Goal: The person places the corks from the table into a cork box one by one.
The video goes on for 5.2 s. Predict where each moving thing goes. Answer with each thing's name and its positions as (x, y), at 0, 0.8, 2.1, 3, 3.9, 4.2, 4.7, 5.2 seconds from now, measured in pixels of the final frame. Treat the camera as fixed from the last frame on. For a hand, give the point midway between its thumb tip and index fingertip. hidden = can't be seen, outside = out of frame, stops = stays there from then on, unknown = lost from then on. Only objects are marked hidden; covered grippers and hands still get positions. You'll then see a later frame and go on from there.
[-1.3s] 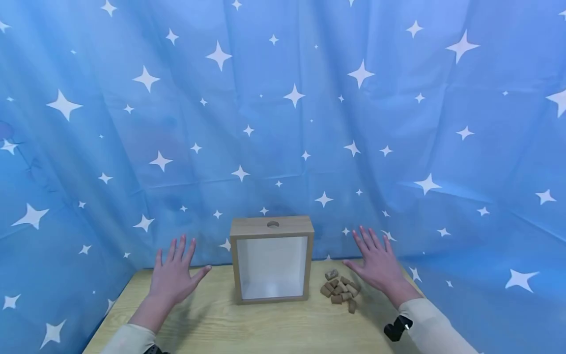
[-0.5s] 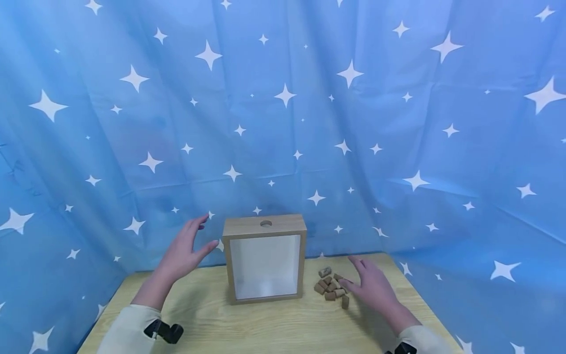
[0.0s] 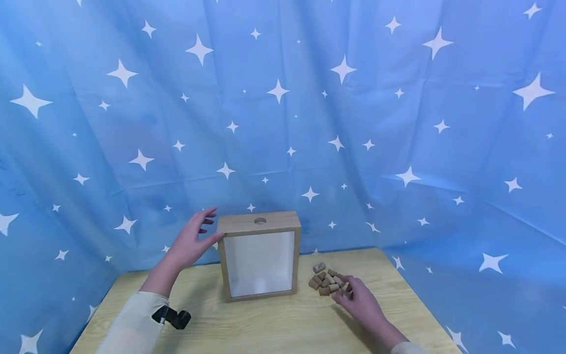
brown cork: (341, 295) (339, 295) (340, 273) (323, 229) (288, 212) (277, 212) (259, 217) (276, 278)
right hand: (343, 288) (343, 297) (344, 275) (327, 229) (295, 214) (287, 213) (271, 215) (271, 215)

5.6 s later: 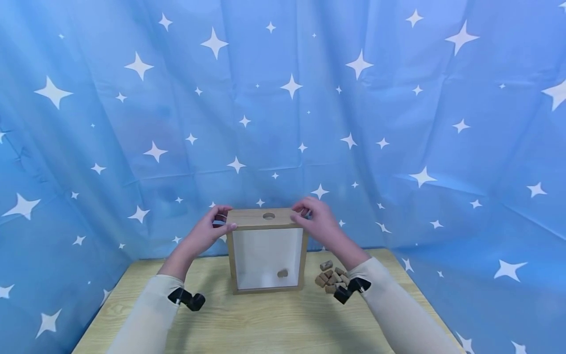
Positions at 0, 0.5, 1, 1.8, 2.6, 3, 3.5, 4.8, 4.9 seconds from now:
brown cork: (330, 289) (330, 289) (330, 289) (330, 288) (330, 288) (332, 282) (331, 269) (303, 209) (300, 208)
right hand: (298, 214) (331, 234) (343, 265) (338, 290) (337, 290) (339, 286) (339, 270) (310, 211) (307, 210)

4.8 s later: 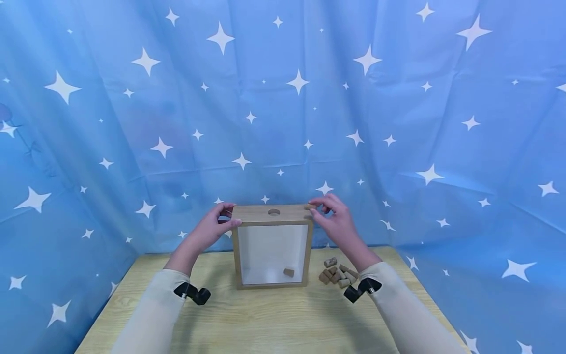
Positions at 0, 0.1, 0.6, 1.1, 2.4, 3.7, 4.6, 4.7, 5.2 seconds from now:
brown cork: (310, 206) (306, 206) (291, 204) (280, 206) (270, 271) stops
right hand: (316, 208) (313, 207) (300, 206) (290, 205) (286, 210) (344, 246) (353, 273) (353, 274) (350, 280)

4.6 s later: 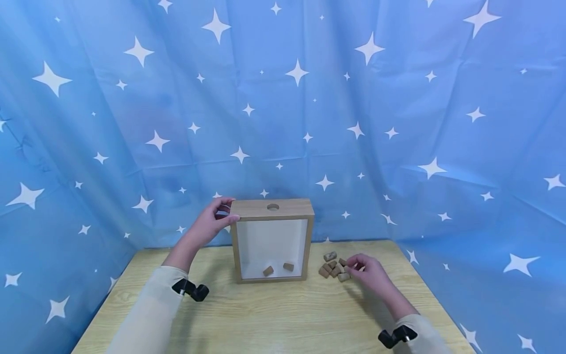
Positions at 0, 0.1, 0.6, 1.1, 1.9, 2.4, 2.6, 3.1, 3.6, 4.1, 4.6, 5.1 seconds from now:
pale tan cork: (343, 277) (343, 277) (342, 277) (343, 277) (344, 273) (342, 262) (340, 256) (334, 239) (337, 222) (329, 210) (311, 202) (297, 200)
right hand: (353, 268) (353, 269) (350, 275) (349, 278) (350, 274) (348, 263) (346, 257) (340, 239) (342, 224) (334, 212) (319, 203) (307, 200)

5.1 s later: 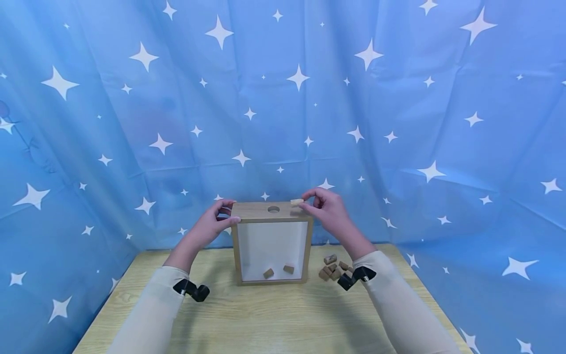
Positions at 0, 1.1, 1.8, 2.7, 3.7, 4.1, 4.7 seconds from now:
pale tan cork: (297, 203) (274, 207) (266, 265) stops
right hand: (307, 203) (284, 202) (283, 204) (313, 207) (351, 240) (358, 250) (360, 265)

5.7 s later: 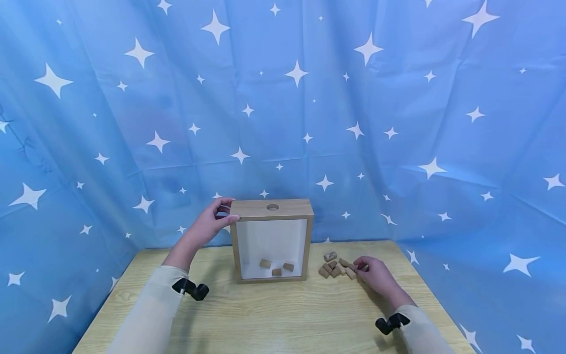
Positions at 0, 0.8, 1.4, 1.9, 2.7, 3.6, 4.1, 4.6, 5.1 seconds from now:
brown cork: (353, 266) (352, 257) (348, 247) (345, 235) (326, 210) (297, 201) (283, 201) (273, 206) (270, 237)
right hand: (362, 269) (362, 258) (357, 248) (354, 237) (335, 212) (307, 203) (294, 202) (286, 202) (284, 203)

